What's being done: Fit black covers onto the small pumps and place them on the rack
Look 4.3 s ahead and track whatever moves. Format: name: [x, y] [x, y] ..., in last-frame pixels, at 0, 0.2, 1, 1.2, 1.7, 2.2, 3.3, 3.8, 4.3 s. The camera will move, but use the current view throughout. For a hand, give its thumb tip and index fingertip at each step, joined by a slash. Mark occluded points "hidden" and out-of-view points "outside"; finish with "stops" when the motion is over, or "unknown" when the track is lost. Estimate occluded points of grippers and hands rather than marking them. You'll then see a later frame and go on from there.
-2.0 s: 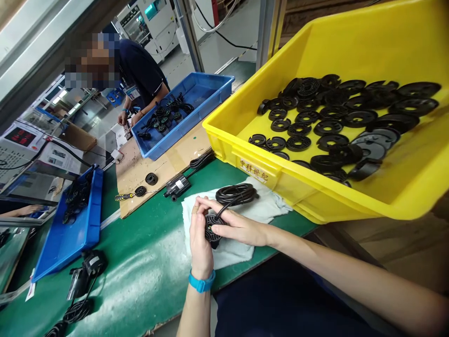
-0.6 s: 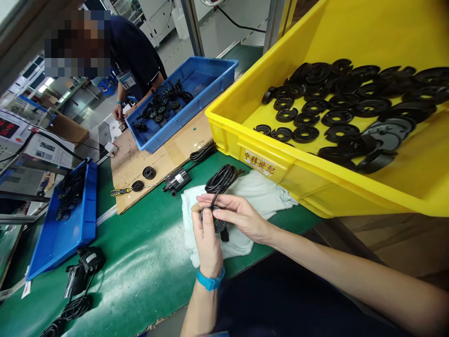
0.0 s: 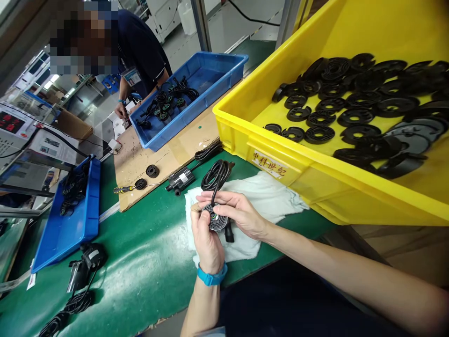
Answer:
small black pump with cord: [219, 220] [217, 217] [218, 215] [218, 216] [218, 219] [216, 215] [193, 196] stops
small black pump with cord: [93, 256] [93, 256] [93, 256] [93, 256] [93, 256] [93, 256] hidden [89, 264] outside
left hand: [205, 209]/[210, 206] [203, 208]/[208, 204] [209, 216]/[210, 200] [210, 217]/[211, 201] [207, 209]/[209, 209] [225, 225]/[208, 201] [105, 245]/[82, 261] [96, 263]/[89, 270] outside/[14, 307]
right hand: [212, 208]/[201, 195] [209, 208]/[198, 196] [212, 218]/[202, 202] [212, 219]/[202, 203] [213, 210]/[197, 204] [215, 208]/[197, 198] unknown

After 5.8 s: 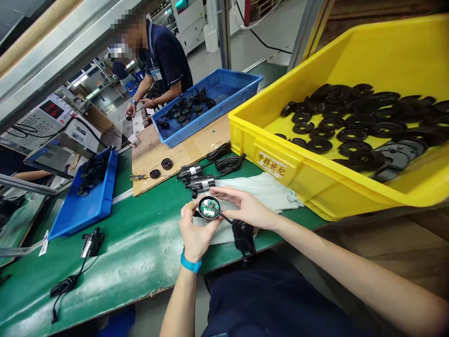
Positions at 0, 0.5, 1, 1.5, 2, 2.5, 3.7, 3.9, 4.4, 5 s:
small black pump with cord: [208, 208] [201, 212] [199, 216] [199, 213] [198, 215] [192, 216] [191, 219] [194, 219] [198, 218] [198, 216]
left hand: [219, 216]/[203, 200] [219, 214]/[200, 205] [224, 216]/[206, 204] [224, 216]/[206, 199] [221, 219]/[205, 203] [214, 218]/[192, 196] [159, 228]/[164, 220] [165, 240]/[170, 228] [224, 217]/[189, 194] [222, 214]/[189, 197]
right hand: [218, 213]/[208, 192] [223, 215]/[218, 213] unknown

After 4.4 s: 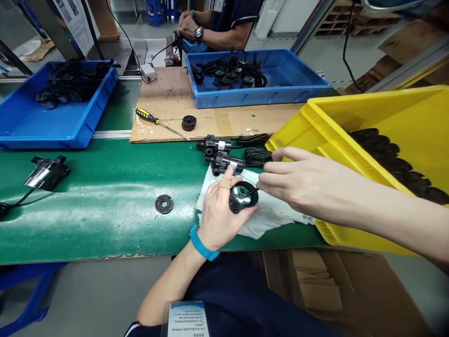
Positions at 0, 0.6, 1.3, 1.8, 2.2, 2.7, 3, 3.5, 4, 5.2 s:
round black slotted cover: [164, 204] [164, 204] [164, 204] [224, 195] [246, 189] [248, 188] [248, 189] [248, 186] [248, 184] [249, 188]
left hand: [259, 206]/[237, 164] [260, 202]/[235, 166] [185, 207]/[164, 179] [233, 205]/[213, 182] [255, 198]/[247, 177] [264, 198]/[250, 174] [262, 195]/[244, 171] [257, 198]/[231, 165] [257, 195]/[237, 167] [248, 195]/[244, 172]
right hand: [267, 181]/[274, 194] [262, 181]/[277, 192] [263, 179]/[276, 194] [261, 182]/[277, 195] [258, 182]/[271, 191] [256, 184]/[270, 191] [256, 183]/[272, 191] [258, 180]/[269, 188] [259, 180]/[271, 189] [255, 180]/[269, 189]

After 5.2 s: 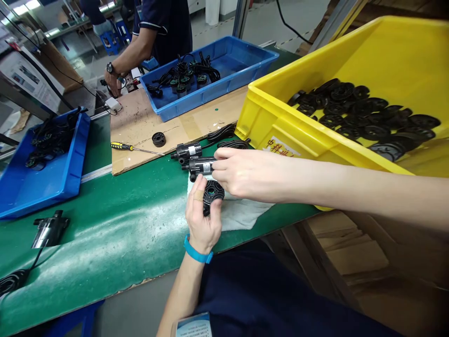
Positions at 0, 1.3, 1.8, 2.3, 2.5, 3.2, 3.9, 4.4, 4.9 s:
small black pump with cord: [213, 197] [225, 197] [234, 194] [233, 187] [233, 188] [225, 209] [220, 208] [216, 207] [219, 193]
round black slotted cover: [213, 192] [216, 193] [219, 195] [220, 191] [219, 193] [221, 199] [214, 197] [208, 196] [213, 194]
left hand: [216, 198]/[207, 178] [206, 191]/[207, 180] [205, 182]/[204, 182] [203, 185]/[202, 182] [210, 188]/[204, 180] [207, 184]/[203, 183] [208, 191]/[205, 173] [221, 199]/[203, 174] [218, 198]/[212, 179]
right hand: [217, 182]/[234, 185] [227, 200]/[223, 189] [219, 189]/[206, 182] [219, 188]/[207, 183] [218, 189]/[206, 183] [216, 191]/[208, 189] unknown

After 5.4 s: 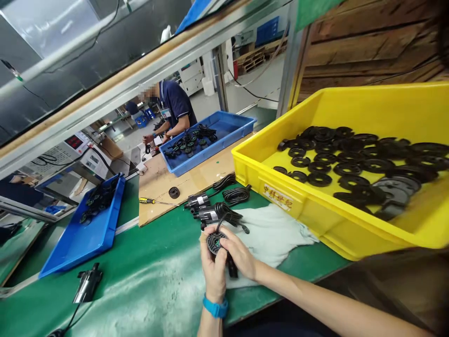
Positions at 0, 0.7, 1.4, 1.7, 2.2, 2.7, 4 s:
small black pump with cord: [217, 246] [223, 240] [183, 192] [192, 185] [189, 187] stops
small black pump with cord: [88, 284] [88, 284] [88, 284] [88, 284] [88, 284] [81, 292] [188, 252]
round black slotted cover: [215, 242] [222, 231] [188, 188] [196, 184] hidden hidden hidden
left hand: [222, 248]/[212, 230] [235, 247]/[216, 226] [185, 201]/[183, 185] [191, 191]/[193, 178] [183, 200]/[182, 191] [86, 294]/[73, 290] outside
right hand: [219, 236]/[206, 229] [234, 227]/[224, 220] [211, 173]/[210, 160] [214, 168]/[214, 164] unknown

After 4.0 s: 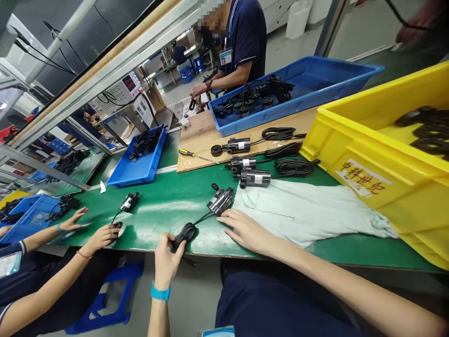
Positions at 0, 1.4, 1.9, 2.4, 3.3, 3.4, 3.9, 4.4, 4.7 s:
small black pump with cord: [220, 200] [227, 198] [264, 208] [263, 202] [276, 203] [277, 203] [273, 199] stops
left hand: [185, 241]/[176, 240] [232, 200]/[224, 187] [280, 212]/[267, 197] [277, 214]/[259, 192] [292, 220]/[280, 192] [291, 219]/[279, 191] [288, 211]/[277, 187] stops
right hand: [225, 228]/[215, 222] [310, 191]/[284, 182] [299, 213]/[292, 212] [290, 198]/[279, 197] [296, 187]/[313, 207] [294, 190]/[312, 210] [291, 183]/[302, 196] [280, 185]/[294, 189] [281, 181]/[291, 190]

